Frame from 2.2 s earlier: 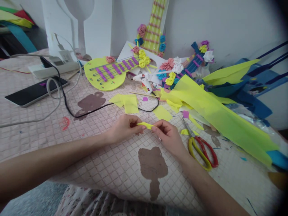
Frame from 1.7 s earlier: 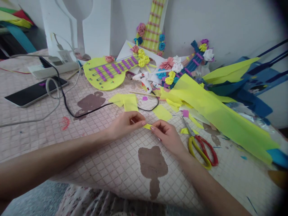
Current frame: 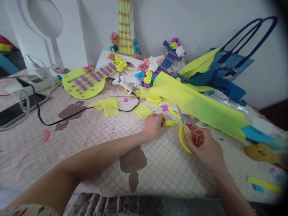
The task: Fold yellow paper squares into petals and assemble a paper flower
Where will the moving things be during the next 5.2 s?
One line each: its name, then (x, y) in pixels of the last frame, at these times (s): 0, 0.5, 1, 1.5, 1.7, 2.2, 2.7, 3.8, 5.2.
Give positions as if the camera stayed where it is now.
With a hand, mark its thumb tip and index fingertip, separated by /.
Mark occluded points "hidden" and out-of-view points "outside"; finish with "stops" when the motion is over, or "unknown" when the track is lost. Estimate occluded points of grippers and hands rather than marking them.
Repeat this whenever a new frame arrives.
scissors with red and yellow handles: (186, 131) (175, 136) (178, 135) stops
yellow paper square: (143, 111) (143, 111) (146, 112) (141, 116) (128, 123) (125, 124) stops
left hand: (163, 123)/(165, 123) (164, 123)/(165, 120) (142, 119)/(142, 117) (136, 119)/(136, 121) (120, 128)/(123, 129) (115, 123)/(117, 122) (113, 122)/(115, 122) (113, 121)/(115, 123) (87, 85)/(90, 87)
right hand: (186, 137)/(194, 133) (176, 142)/(180, 136) (153, 129)/(154, 129) (144, 125)/(145, 117) (138, 133)/(136, 126) (139, 148)/(142, 149) (147, 123)/(145, 121) (130, 113)/(131, 117) (133, 124)/(131, 127)

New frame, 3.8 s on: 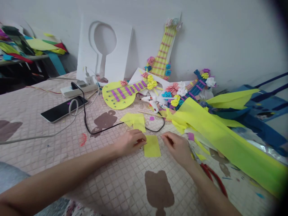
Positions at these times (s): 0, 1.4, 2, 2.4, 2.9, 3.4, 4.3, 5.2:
left hand: (146, 141)/(145, 143) (126, 98)/(126, 100) (131, 106)/(132, 108) (127, 102)/(127, 103) (108, 101)/(103, 102) (110, 101)/(106, 103) (114, 101)/(110, 107) (117, 106)/(116, 110)
right hand: (164, 137)/(163, 141) (167, 151)/(165, 153) (166, 153)/(164, 154) (166, 154)/(164, 154) (161, 154)/(160, 156) (126, 123)/(125, 111) (124, 84)/(122, 93) (123, 106)/(124, 108)

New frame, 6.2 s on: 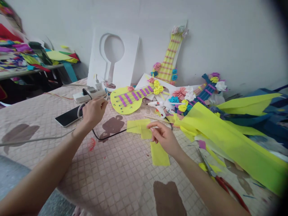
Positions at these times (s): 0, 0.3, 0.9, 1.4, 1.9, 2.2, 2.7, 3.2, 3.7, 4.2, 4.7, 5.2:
right hand: (151, 129)/(148, 128) (152, 131)/(147, 130) (171, 151)/(168, 149) (170, 154)/(167, 152) (167, 157)/(172, 167) (175, 151)/(172, 161) (172, 155)/(167, 165) (173, 156)/(168, 160) (170, 160)/(162, 153) (184, 154)/(176, 149) (182, 154)/(177, 150) (179, 155)/(173, 153)

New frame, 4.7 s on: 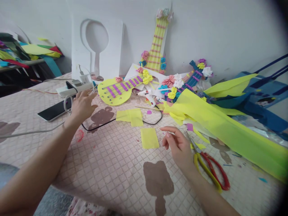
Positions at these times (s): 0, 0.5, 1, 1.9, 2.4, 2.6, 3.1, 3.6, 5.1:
left hand: (98, 103)/(97, 97) (104, 103)/(104, 102) (134, 114)/(135, 113) (145, 122)/(148, 121) (153, 140)/(158, 139) (145, 135)/(151, 135) (103, 106)/(99, 103) (135, 116)/(135, 111) (148, 146)/(147, 148)
right hand: (167, 134)/(163, 132) (164, 136)/(160, 135) (135, 124)/(136, 114) (163, 118)/(147, 125) (171, 120)/(150, 122) (170, 122)/(149, 123) (172, 128)/(164, 130) (158, 150)/(153, 141) (159, 148)/(158, 148)

